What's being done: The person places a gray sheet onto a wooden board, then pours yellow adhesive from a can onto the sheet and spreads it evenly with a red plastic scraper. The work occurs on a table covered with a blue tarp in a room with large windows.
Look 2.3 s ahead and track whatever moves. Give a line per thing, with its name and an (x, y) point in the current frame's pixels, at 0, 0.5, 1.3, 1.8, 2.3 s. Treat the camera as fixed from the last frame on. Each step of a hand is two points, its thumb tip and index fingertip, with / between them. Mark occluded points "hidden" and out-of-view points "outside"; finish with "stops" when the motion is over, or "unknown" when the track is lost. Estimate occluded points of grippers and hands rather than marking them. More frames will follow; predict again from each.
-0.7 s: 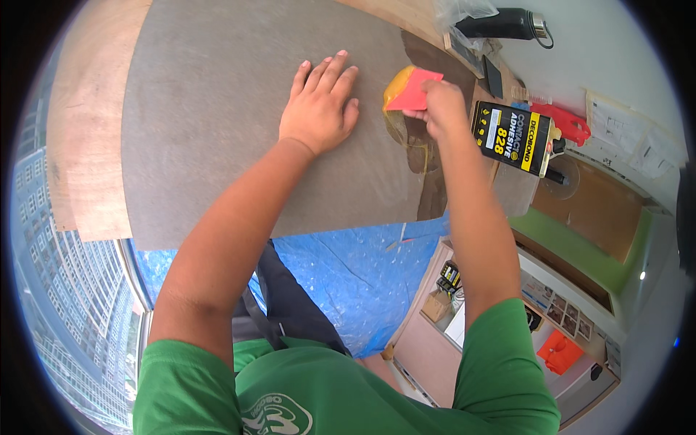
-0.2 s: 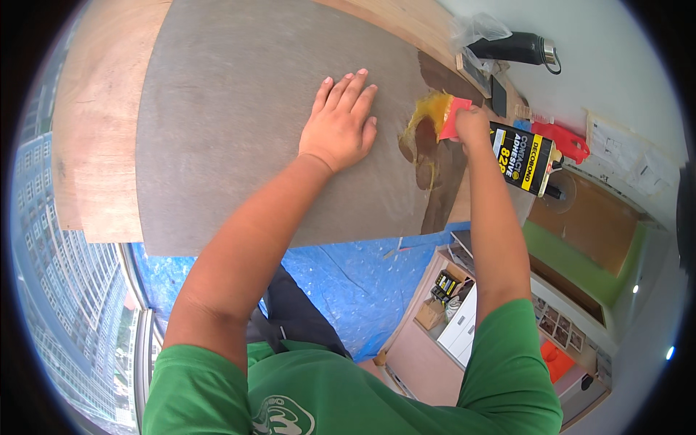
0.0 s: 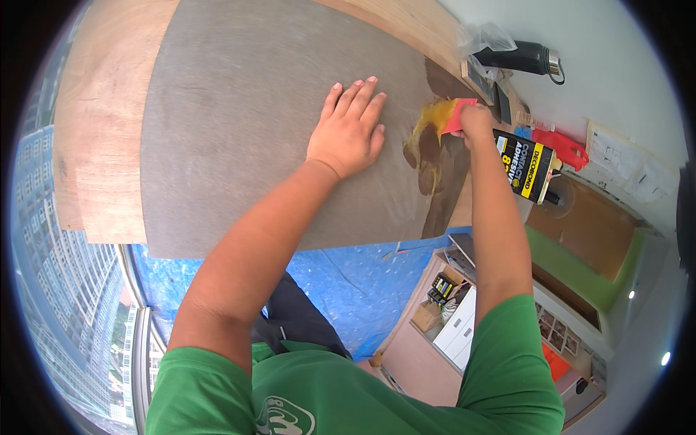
red plastic scraper: (459, 116) (449, 86) (420, 62) (444, 102) (442, 158)
right hand: (462, 106)/(456, 104) (448, 79)/(441, 78) (425, 65)/(423, 64) (454, 115)/(448, 103) (449, 167)/(440, 153)

